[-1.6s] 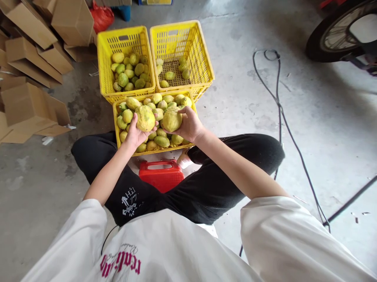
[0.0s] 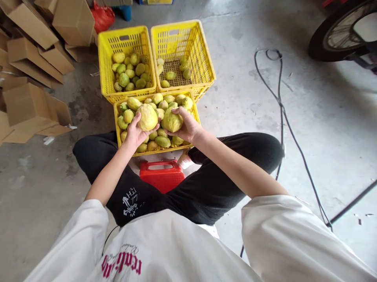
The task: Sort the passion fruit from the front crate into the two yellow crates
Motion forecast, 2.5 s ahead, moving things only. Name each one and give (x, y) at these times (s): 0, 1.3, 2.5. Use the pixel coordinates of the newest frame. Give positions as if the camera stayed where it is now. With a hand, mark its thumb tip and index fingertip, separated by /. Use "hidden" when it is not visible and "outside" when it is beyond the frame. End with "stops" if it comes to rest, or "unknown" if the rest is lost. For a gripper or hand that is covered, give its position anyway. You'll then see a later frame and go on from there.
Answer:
large yellow-green bumpy fruit: (147, 118) (150, 126) (148, 123)
left hand: (138, 110)/(147, 104) (144, 118)/(149, 112) (139, 116)/(147, 113)

